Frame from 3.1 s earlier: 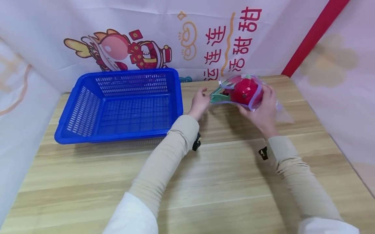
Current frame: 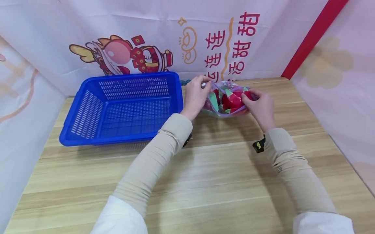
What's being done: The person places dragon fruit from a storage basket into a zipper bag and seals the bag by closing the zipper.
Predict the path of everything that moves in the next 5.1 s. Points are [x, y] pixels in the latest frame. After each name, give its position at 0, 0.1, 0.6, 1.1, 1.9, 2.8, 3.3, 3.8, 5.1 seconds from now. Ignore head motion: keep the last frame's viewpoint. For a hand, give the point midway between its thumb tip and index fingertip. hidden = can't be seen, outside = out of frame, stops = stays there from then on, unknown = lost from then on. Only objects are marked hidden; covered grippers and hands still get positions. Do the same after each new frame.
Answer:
clear patterned zipper bag: [227, 99] [226, 99] [225, 97] [222, 96] [219, 94] [220, 82] [220, 86] [220, 89] [219, 91]
red dragon fruit: [236, 99] [235, 99] [236, 98] [234, 96] [229, 96] [233, 89] [234, 96] stops
dragon fruit with long green leaves: [216, 101] [215, 100] [212, 99] [209, 97] [204, 97] [201, 98] [201, 104] stops
left hand: [207, 81] [204, 80] [207, 82] [197, 78] [198, 69] [173, 48] [177, 54] [180, 58] [184, 60]
right hand: [241, 93] [242, 93] [241, 90] [239, 91] [241, 97] [256, 53] [258, 57] [255, 58] [201, 58]

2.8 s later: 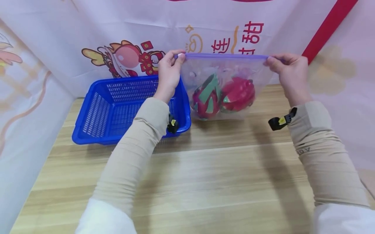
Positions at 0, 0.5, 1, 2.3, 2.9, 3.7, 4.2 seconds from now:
clear patterned zipper bag: [225, 86] [225, 90] [225, 93] [224, 94] [224, 97] [227, 100] [228, 100]
red dragon fruit: [238, 94] [238, 99] [238, 102] [237, 100] [235, 102] [233, 109] [233, 111]
dragon fruit with long green leaves: [206, 101] [207, 107] stops
left hand: [182, 54] [185, 59] [188, 63] [191, 65] [184, 69] stops
right hand: [261, 59] [262, 63] [260, 64] [208, 63] [203, 72] [187, 74] [195, 75]

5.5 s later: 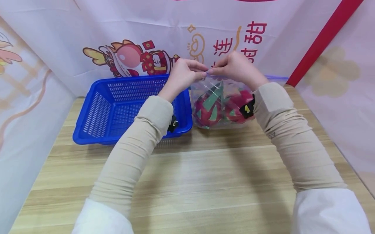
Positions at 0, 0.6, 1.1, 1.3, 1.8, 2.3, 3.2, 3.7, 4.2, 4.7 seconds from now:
clear patterned zipper bag: [229, 100] [228, 98] [226, 98] [226, 98] [226, 101] [228, 101] [229, 101] [229, 102] [230, 106] [235, 113]
red dragon fruit: [239, 107] [239, 104] [238, 103] [238, 103] [239, 105] [240, 105] [241, 105] [241, 105] [244, 109] [249, 115]
dragon fruit with long green leaves: [208, 109] [207, 109] [206, 108] [206, 108] [207, 110] [207, 110] [208, 111] [208, 111] [209, 113] [216, 121]
left hand: [204, 71] [200, 71] [206, 67] [213, 72] [214, 77] [214, 78] [212, 80] [212, 82] [215, 86] [225, 98]
right hand: [206, 74] [221, 72] [220, 71] [218, 72] [221, 77] [233, 73] [263, 73] [263, 74] [263, 82] [265, 89]

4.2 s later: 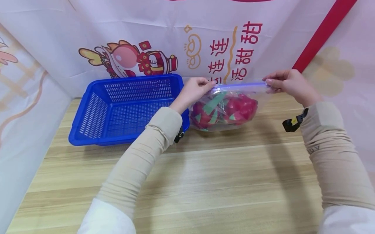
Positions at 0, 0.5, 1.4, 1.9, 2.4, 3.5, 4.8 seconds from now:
clear patterned zipper bag: [227, 106] [232, 113] [234, 113] [232, 116] [231, 118] [228, 117] [222, 118]
red dragon fruit: [241, 109] [246, 114] [246, 116] [244, 119] [243, 119] [240, 118] [235, 114]
dragon fruit with long green leaves: [206, 113] [213, 121] [216, 119] [218, 114] [217, 110] [211, 107] [208, 109]
left hand: [211, 86] [222, 98] [211, 100] [211, 100] [209, 103] [203, 99] [203, 108]
right hand: [259, 82] [262, 88] [265, 89] [248, 99] [242, 104] [239, 107] [233, 114]

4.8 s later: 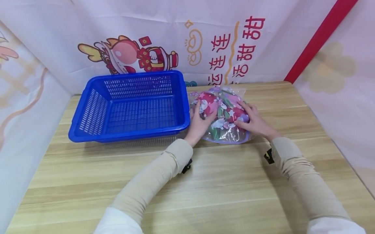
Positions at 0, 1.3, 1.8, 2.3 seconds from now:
clear patterned zipper bag: [223, 115] [234, 109] [247, 104] [248, 106]
red dragon fruit: [236, 112] [249, 105] [261, 100] [263, 103]
dragon fruit with long green leaves: [209, 107] [221, 103] [233, 98] [235, 99]
left hand: [204, 105] [221, 107] [233, 102] [234, 104]
right hand: [234, 111] [247, 105] [259, 100] [261, 102]

